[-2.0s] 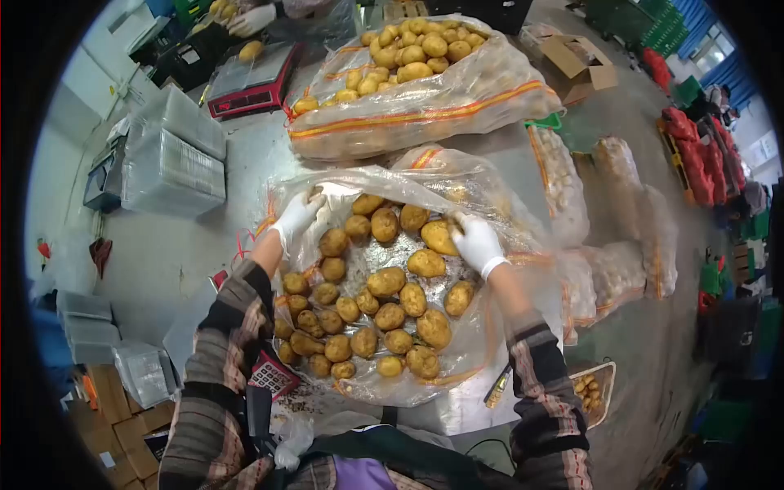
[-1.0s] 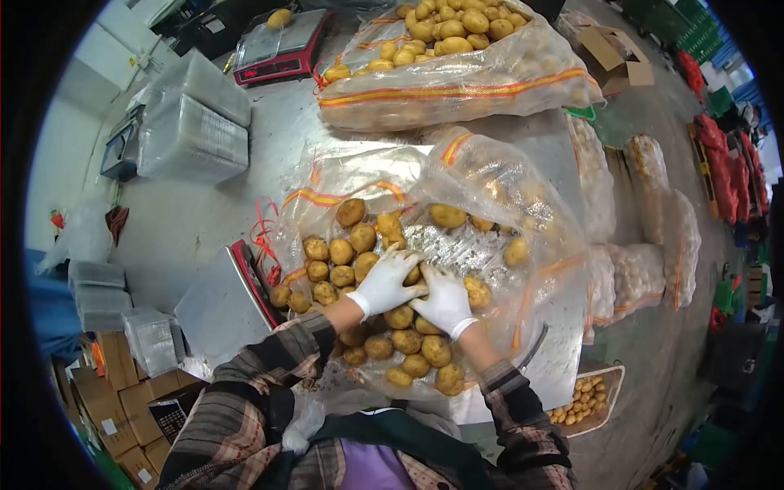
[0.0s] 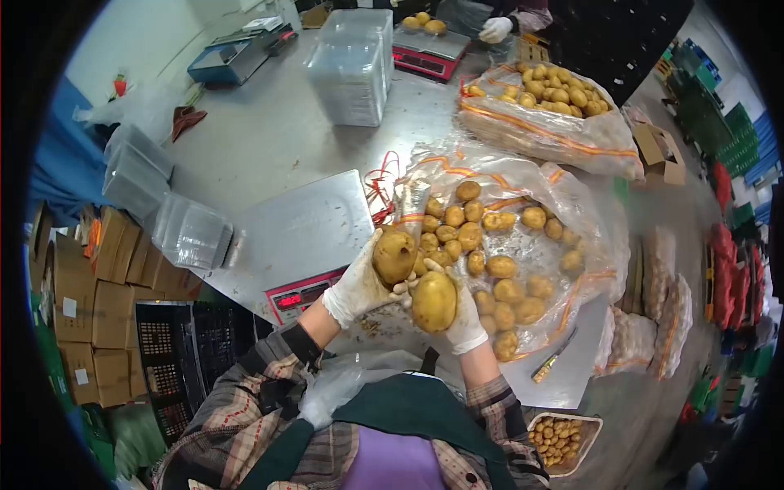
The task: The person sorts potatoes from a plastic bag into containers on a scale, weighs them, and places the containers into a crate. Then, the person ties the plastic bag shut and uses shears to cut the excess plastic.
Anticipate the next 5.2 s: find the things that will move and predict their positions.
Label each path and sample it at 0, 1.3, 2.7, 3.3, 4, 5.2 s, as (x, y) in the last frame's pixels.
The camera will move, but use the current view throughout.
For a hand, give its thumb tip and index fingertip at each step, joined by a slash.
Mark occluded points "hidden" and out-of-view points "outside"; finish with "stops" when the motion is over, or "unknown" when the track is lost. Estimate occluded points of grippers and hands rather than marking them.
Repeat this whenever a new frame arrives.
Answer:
clear clamshell container: (194, 233) (194, 235) (309, 232) stops
large round potato: (394, 255) hidden hidden (305, 249) (305, 240) (299, 249)
large smooth yellow potato: (434, 300) (567, 406) (339, 249) (542, 287) hidden hidden
round yellow potato: (533, 217) (533, 217) (533, 217) (533, 217) (533, 216) (388, 261)
left hand: (380, 232)/(416, 245) (179, 236)/(181, 236) (310, 299)/(308, 285) (316, 265)/(317, 235) (319, 246)/(315, 237) (223, 245)/(226, 238)
right hand: (452, 268)/(419, 270) (577, 409)/(572, 394) (330, 255)/(349, 236) (508, 269)/(521, 257) (529, 221)/(548, 213) (384, 227)/(369, 225)

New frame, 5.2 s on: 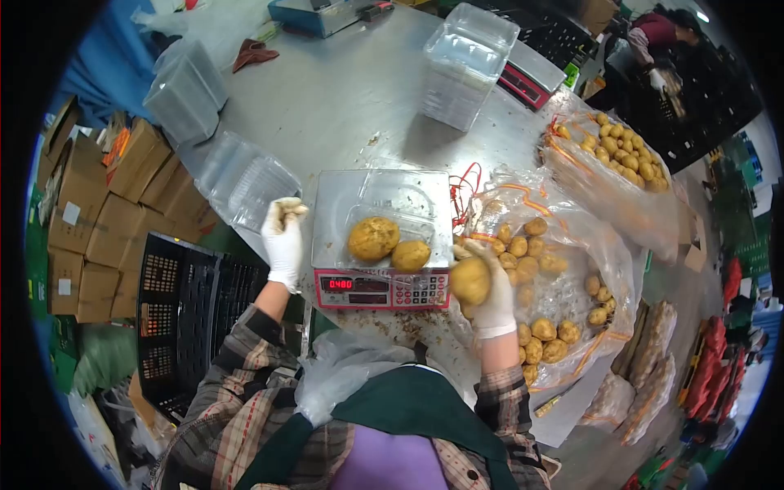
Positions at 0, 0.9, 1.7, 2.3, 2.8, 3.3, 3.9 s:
small brownish potato: hidden (527, 269) (533, 266) (430, 228) (408, 234) (407, 224) (407, 231)
left hand: (291, 210)/(298, 204) (316, 238)/(323, 232) (308, 237)/(314, 232) (311, 237)/(319, 233) (348, 243)/(344, 226) (378, 257)/(375, 215) (381, 261)/(376, 220)
right hand: (486, 250)/(465, 241) (545, 306)/(552, 301) (530, 273)/(545, 254) (416, 237)/(429, 200) (420, 223)/(425, 203) (393, 232)/(392, 220) (405, 225)/(405, 217)

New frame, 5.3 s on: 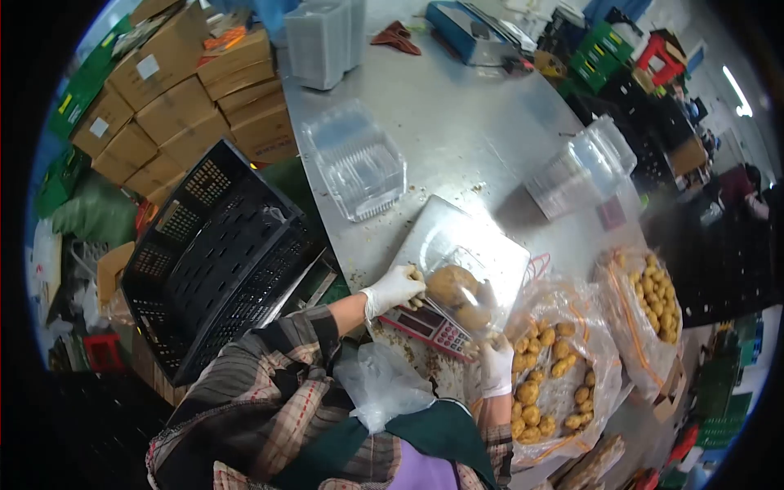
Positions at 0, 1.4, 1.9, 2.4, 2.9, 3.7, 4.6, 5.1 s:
clear clamshell container: (459, 294) (243, 199) stops
clear clamshell container: (355, 162) (355, 162) (356, 158) (373, 163) (475, 272) (464, 262) stops
large round potato: (451, 285) (235, 191) (235, 191) hidden hidden hidden hidden hidden
small yellow potato: (473, 317) (242, 209) (242, 209) hidden hidden hidden hidden hidden
small brownish potato: (485, 296) (253, 197) (253, 197) hidden hidden hidden hidden hidden
oval yellow potato: hidden hidden hidden (543, 392) (556, 404) (566, 401) (539, 396) (488, 284)
oval yellow potato: hidden hidden hidden hidden (547, 439) (535, 433) (539, 402) (476, 299)
left hand: (426, 286)/(423, 286) (260, 147)/(253, 138) (362, 173)/(359, 171) (429, 220)/(432, 216) (495, 341)/(514, 330) (557, 386)/(558, 387) (535, 389)/(539, 381) (481, 309)/(497, 291)
right hand: (480, 339)/(484, 333) (429, 313)/(429, 304) (434, 326)/(435, 317) (434, 339)/(435, 331) (519, 398)/(540, 399) (528, 431)/(540, 438) (554, 411)/(550, 391) (533, 359)/(532, 347)

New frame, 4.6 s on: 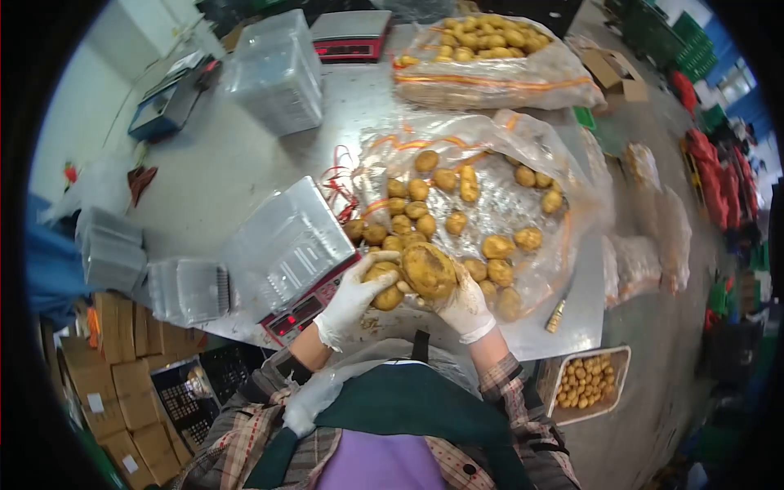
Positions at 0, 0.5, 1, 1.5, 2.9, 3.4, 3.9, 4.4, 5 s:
clear clamshell container: (284, 251) (284, 251) (284, 251) (284, 251) (283, 260) (285, 263) (171, 388) (209, 411) (210, 413)
oval yellow potato: (383, 285) (271, 258) (263, 262) (256, 265) (254, 268) (256, 267) (162, 376) hidden hidden
oval yellow potato: (428, 269) (297, 266) (295, 267) (295, 267) (295, 272) (299, 270) (195, 394) hidden hidden
round yellow potato: (497, 246) (497, 246) (498, 236) (388, 305) (272, 252) (276, 257) (179, 377) hidden hidden
left hand: (392, 274)/(397, 258) (300, 271)/(292, 247) (298, 261)/(287, 235) (400, 327)/(372, 272) (237, 305)/(248, 303) (254, 305)/(252, 305) (164, 401)/(165, 391) (201, 412)/(199, 425) (185, 297)/(186, 302)
right hand: (454, 258)/(420, 250) (367, 251)/(363, 240) (511, 226)/(499, 218) (386, 283)/(377, 275) (302, 257)/(304, 229) (316, 275)/(314, 271) (236, 345)/(227, 330) (315, 299)/(314, 291) (379, 319)/(383, 308)

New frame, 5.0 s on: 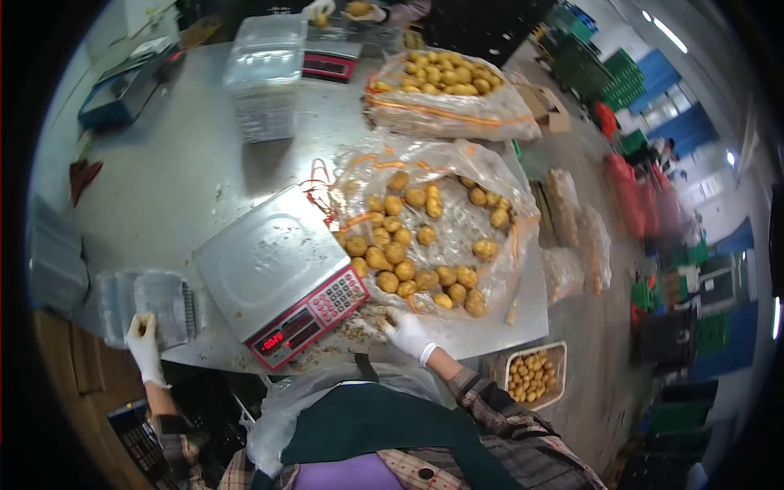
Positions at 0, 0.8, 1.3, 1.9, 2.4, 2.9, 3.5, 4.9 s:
clear plastic sack with orange stripes: (435, 227) (435, 227) (435, 227) (435, 227) (435, 227) (447, 223) (441, 222) (423, 214)
clear clamshell container: (147, 307) (145, 313) (147, 319) (126, 310) (266, 263) hidden hidden (265, 261)
brown oval potato: hidden (342, 240) (346, 241) (405, 224) hidden hidden hidden hidden
large oblong golden potato: hidden hidden hidden hidden hidden hidden (474, 200) (411, 203)
large dirt-spotted potato: hidden hidden hidden hidden hidden hidden (493, 193) (513, 232)
left hand: (151, 317)/(152, 322) (145, 325)/(145, 327) (137, 334)/(129, 324) (112, 323)/(112, 320) (289, 318)/(285, 307) (478, 197)/(488, 175) (477, 163)/(471, 162) (412, 178)/(428, 185)
right hand: (381, 322)/(379, 312) (407, 309)/(404, 304) (354, 249)/(350, 240) (401, 234)/(414, 216) (467, 219)/(468, 215) (509, 185)/(518, 178) (493, 173)/(490, 186) (534, 229)/(501, 219)

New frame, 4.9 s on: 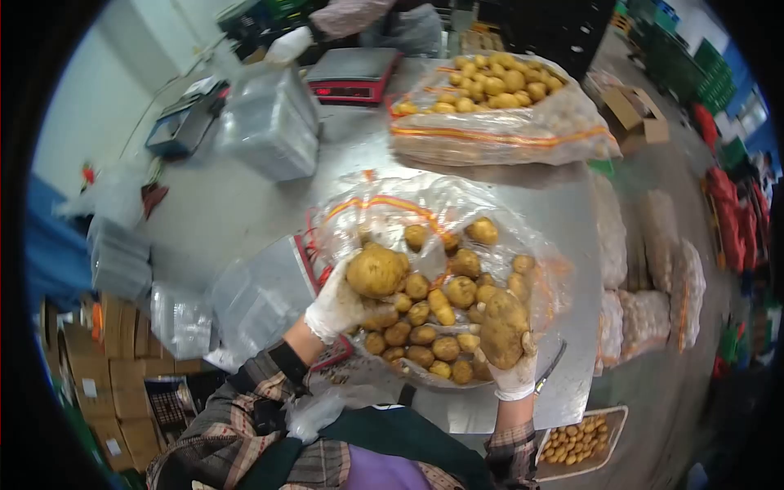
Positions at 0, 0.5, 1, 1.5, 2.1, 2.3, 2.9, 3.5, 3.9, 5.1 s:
clear clamshell container: (260, 306) (260, 306) (260, 306) (260, 306) (260, 306) (260, 306) (260, 306) (242, 297) (278, 307) (213, 467)
large oblong golden potato: (375, 272) (258, 322) (240, 325) (254, 318) (254, 318) (254, 318) (254, 318) (254, 318) (255, 318) (211, 466)
large dirt-spotted potato: (503, 328) (323, 345) (251, 344) (245, 348) (281, 363) (279, 364) (241, 310) (238, 315) (252, 312) (219, 467)
left hand: (354, 251)/(386, 256) (227, 317)/(254, 315) (217, 322)/(213, 311) (243, 356)/(232, 322) (263, 350)/(266, 326) (262, 336)/(274, 332) (208, 347)/(211, 347) (227, 368)/(236, 361) (242, 361)/(244, 358) (208, 474)/(209, 474)
right hand: (532, 331)/(498, 303) (346, 325)/(309, 325) (245, 347)/(253, 321) (243, 363)/(252, 325) (280, 375)/(294, 334) (278, 378)/(288, 337) (249, 319)/(253, 297) (235, 257)/(236, 245) (286, 307)/(290, 302) (226, 350)/(231, 347)

